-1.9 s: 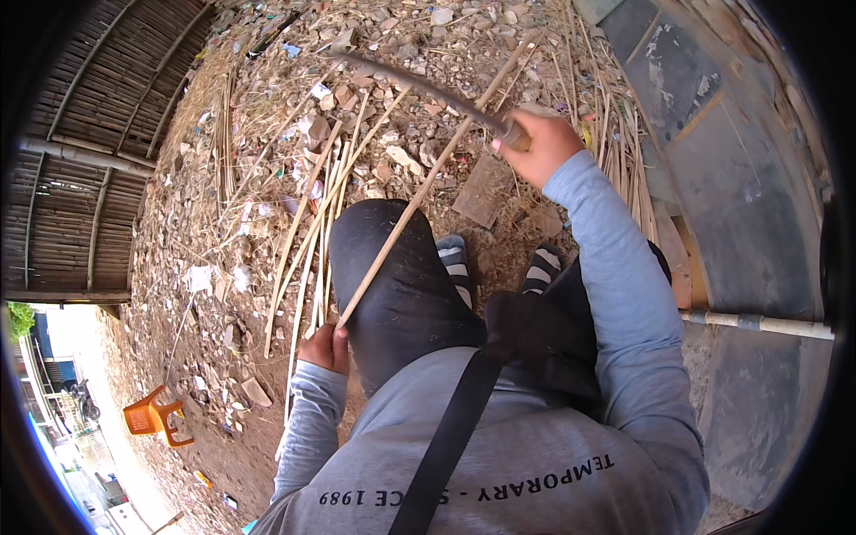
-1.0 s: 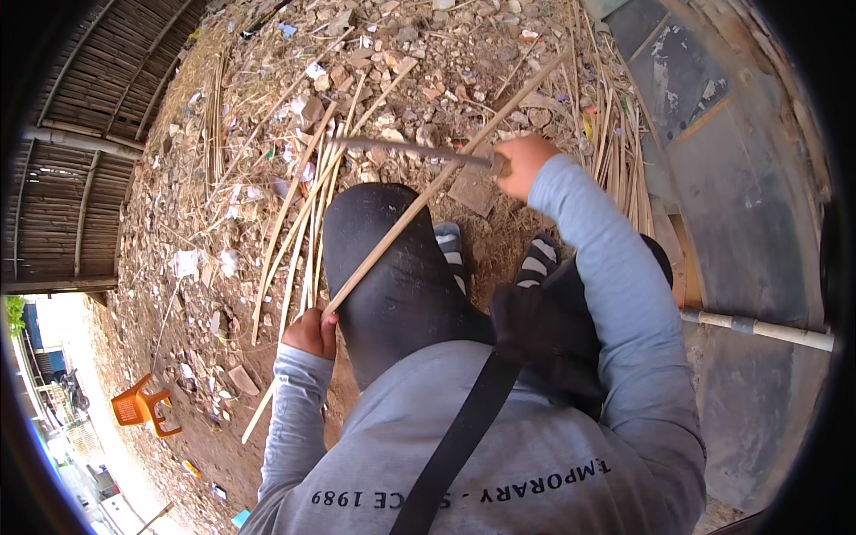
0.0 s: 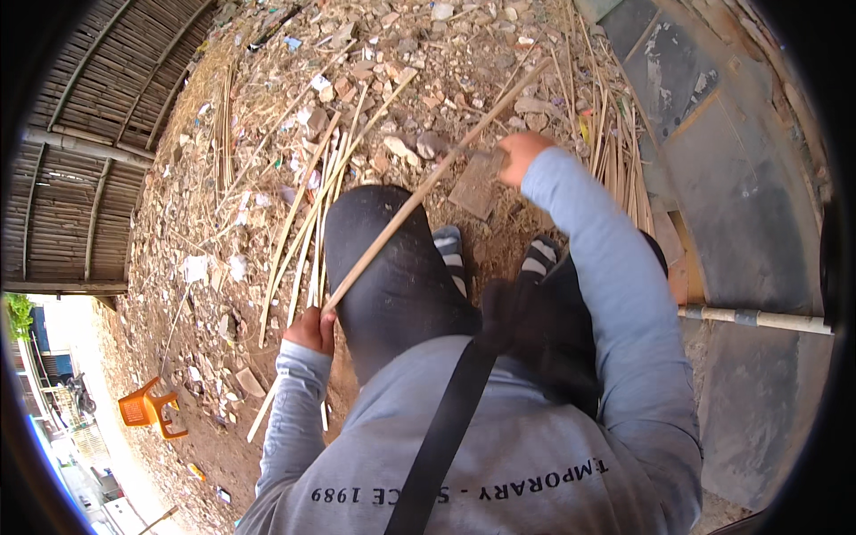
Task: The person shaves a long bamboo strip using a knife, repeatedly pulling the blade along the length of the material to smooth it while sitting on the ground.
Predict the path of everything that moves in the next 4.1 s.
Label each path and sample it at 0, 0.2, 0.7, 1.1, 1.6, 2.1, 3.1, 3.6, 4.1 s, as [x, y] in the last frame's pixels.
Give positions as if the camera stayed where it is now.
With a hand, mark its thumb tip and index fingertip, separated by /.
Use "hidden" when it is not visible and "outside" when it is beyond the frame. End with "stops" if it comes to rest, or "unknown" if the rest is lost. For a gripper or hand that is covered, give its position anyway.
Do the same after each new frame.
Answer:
long bamboo strip: [391, 229] [381, 239] [394, 230] [390, 239] [389, 243] [398, 241] [401, 241] [386, 254] [371, 262]
long knife with wooden handle: [448, 142] [450, 128] [477, 119] [484, 124] [467, 132] [529, 123] [524, 114] [498, 151] [527, 131]
left hand: [330, 312]/[317, 324] [326, 310]/[310, 320] [326, 312]/[311, 321] [321, 310]/[307, 316] [323, 313]/[307, 319] [329, 308]/[311, 315] [326, 305]/[309, 311] [308, 318]/[292, 323] [289, 327]/[274, 335]
right hand: [506, 166]/[504, 152] [516, 165]/[514, 152] [523, 163]/[522, 152] [539, 157]/[536, 146] [542, 162]/[541, 151] [561, 159]/[562, 147] [574, 162]/[575, 146] [567, 174]/[563, 158] [574, 171]/[571, 157]

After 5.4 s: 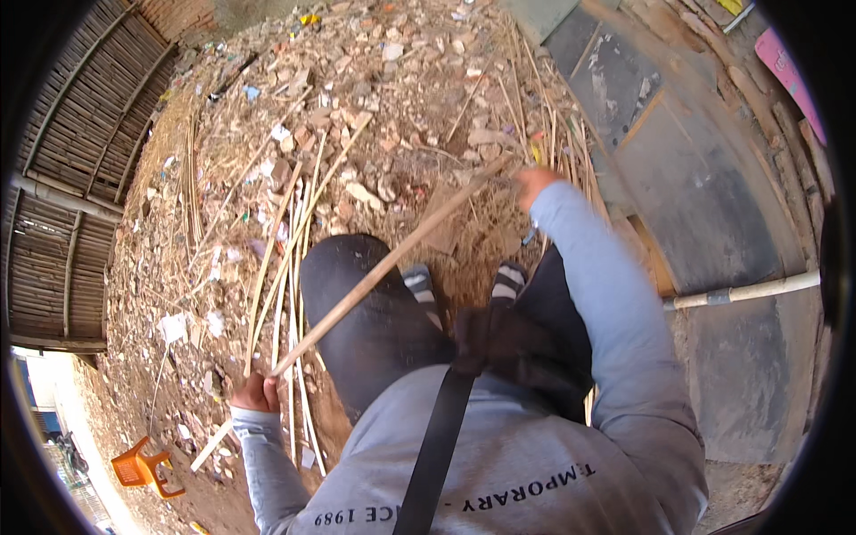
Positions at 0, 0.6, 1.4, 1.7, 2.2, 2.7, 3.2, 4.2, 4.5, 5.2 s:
long bamboo strip: [350, 300] [335, 284] [158, 158] [96, 141] [229, 109] [221, 178] [325, 275] [367, 260] [362, 263] [359, 265]
long knife with wooden handle: [475, 166] [515, 127] [501, 93] [471, 81] [444, 114] [418, 139] [416, 168] [416, 153] [413, 158] [408, 163]
left hand: [269, 376]/[263, 389] [268, 388]/[268, 400] [190, 238]/[189, 229] [190, 157]/[193, 141] [330, 129]/[337, 115] [235, 189]/[185, 173] [276, 313]/[263, 320] [309, 361]/[303, 371] [310, 365]/[301, 371] [306, 357]/[300, 368]
right hand: [523, 193]/[521, 182] [541, 169]/[545, 157] [520, 147]/[534, 133] [487, 152]/[499, 144] [472, 187]/[472, 168] [482, 196]/[484, 176] [489, 192]/[487, 173] [470, 193]/[469, 182] [469, 206]/[468, 196] [467, 197]/[469, 186]

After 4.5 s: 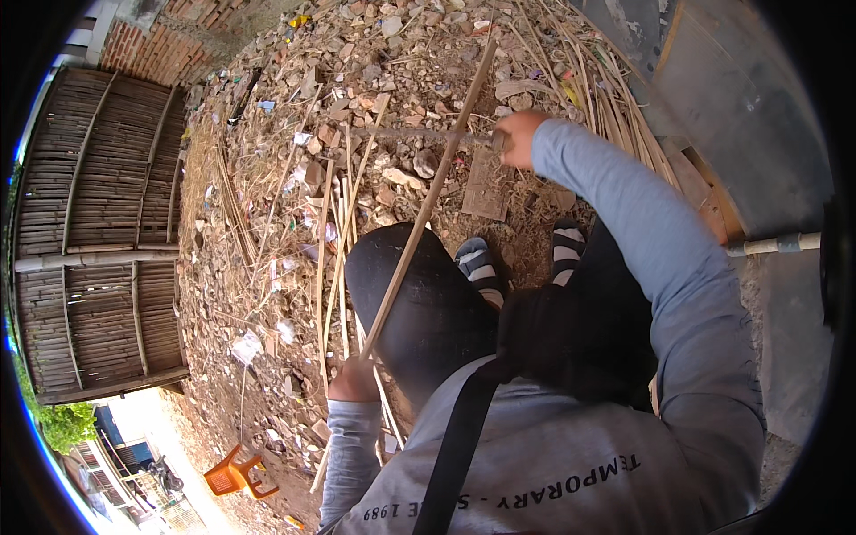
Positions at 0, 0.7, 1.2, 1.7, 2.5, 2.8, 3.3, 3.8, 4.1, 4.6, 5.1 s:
long knife with wooden handle: [431, 135] [427, 142] [411, 172] [403, 217] [433, 153] [413, 149] [393, 191] [417, 152] [422, 144] [405, 152] [401, 186]
left hand: [369, 367]/[362, 373] [364, 359]/[362, 369] [372, 359]/[366, 360] [373, 362]/[363, 370] [380, 352]/[369, 364] [381, 355]/[377, 362] [378, 361]/[373, 367] [377, 355]/[371, 360] [378, 354]/[374, 359] [377, 358]/[374, 360] [378, 361]/[371, 369]
right hand: [504, 174]/[502, 162] [500, 164]/[501, 151] [485, 181]/[490, 158] [485, 193]/[481, 176] [498, 172]/[495, 154] [487, 175]/[484, 157] [477, 186]/[475, 165] [487, 169]/[485, 149] [493, 161]/[494, 144] [488, 168]/[483, 145] [485, 171]/[481, 153]

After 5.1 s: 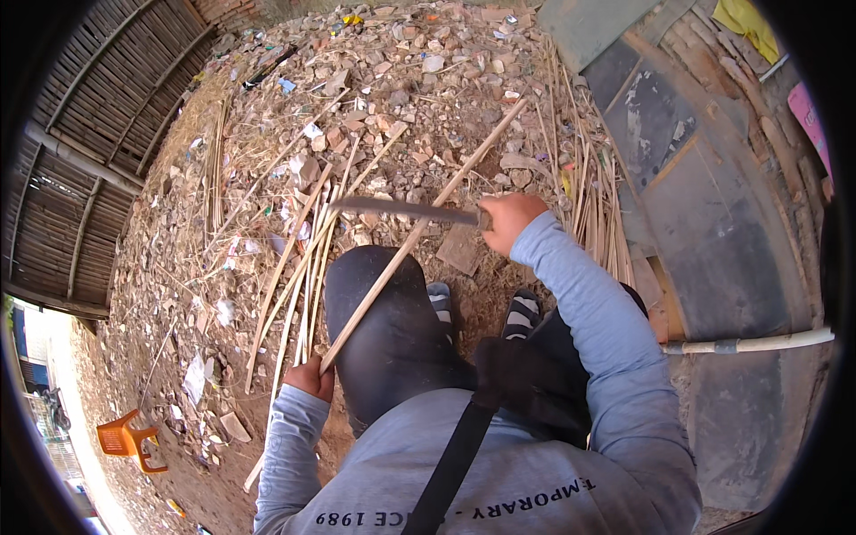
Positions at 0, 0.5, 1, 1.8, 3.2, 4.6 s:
long bamboo strip: [381, 281] [380, 292] [373, 296] [370, 303] [362, 297] [375, 277]
long knife with wooden handle: [415, 210] [429, 212] [457, 178] [438, 211] [441, 209] [515, 125]
left hand: [331, 365]/[321, 372] [322, 376]/[314, 380] [315, 377]/[312, 382] [302, 392]/[294, 397] [287, 389]/[279, 395] [312, 396]/[311, 399]
right hand: [494, 225]/[495, 209] [502, 224]/[507, 212] [512, 212]/[515, 201] [509, 224]/[512, 213] [519, 224]/[513, 202] [551, 182]/[557, 169]

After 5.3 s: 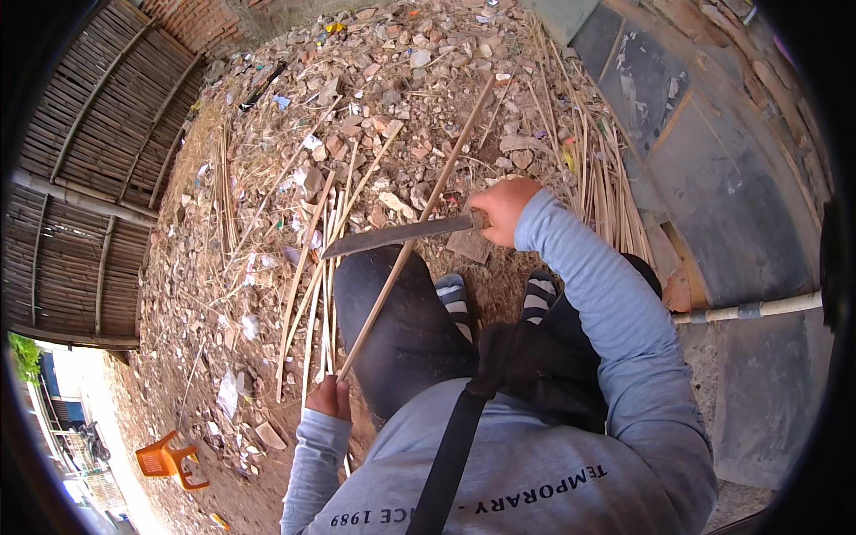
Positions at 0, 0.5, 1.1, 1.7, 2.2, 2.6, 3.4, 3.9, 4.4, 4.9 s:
long bamboo strip: [393, 276] [395, 291] [393, 292] [389, 296] [391, 294] [391, 293] [383, 299] [385, 298] [386, 292] [391, 294]
long knife with wooden handle: [408, 231] [414, 225] [411, 221] [422, 191] [444, 179] [465, 165] [440, 189] [437, 183] [421, 200] [430, 213]
left hand: [343, 383]/[339, 385] [338, 379]/[337, 384] [338, 374]/[332, 382] [339, 369]/[331, 379] [340, 367]/[331, 377] [339, 367]/[331, 375] [338, 355]/[329, 365] stops
right hand: [488, 226]/[481, 207] [490, 233]/[486, 217] [488, 225]/[486, 205] [491, 215]/[491, 202] [496, 208]/[499, 191] [506, 202]/[508, 190] [497, 213]/[499, 202] [499, 211]/[500, 195] [494, 217]/[494, 199] [507, 210]/[506, 196]

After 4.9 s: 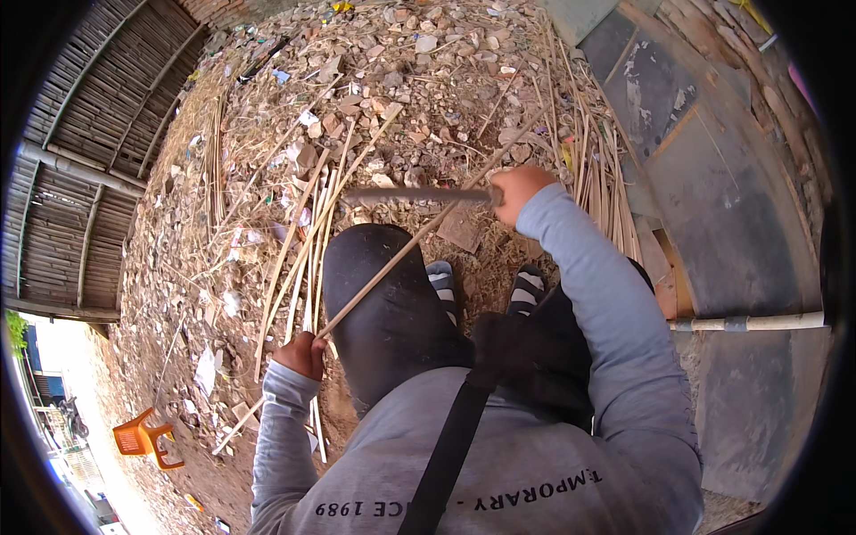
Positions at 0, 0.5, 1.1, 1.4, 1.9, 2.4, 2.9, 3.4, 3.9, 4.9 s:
long knife with wooden handle: [425, 194] [466, 143] [496, 137] [446, 180] [455, 145] [435, 157] [422, 184] [473, 151] [466, 128] [465, 139]
right hand: [505, 197]/[504, 183] [525, 181]/[529, 159] [536, 178]/[543, 167] [512, 205]/[516, 187] [509, 192]/[514, 176] [497, 194]/[503, 178] [503, 204]/[506, 190] [510, 196]/[514, 179] [508, 176]/[524, 155] [507, 187]/[514, 172]

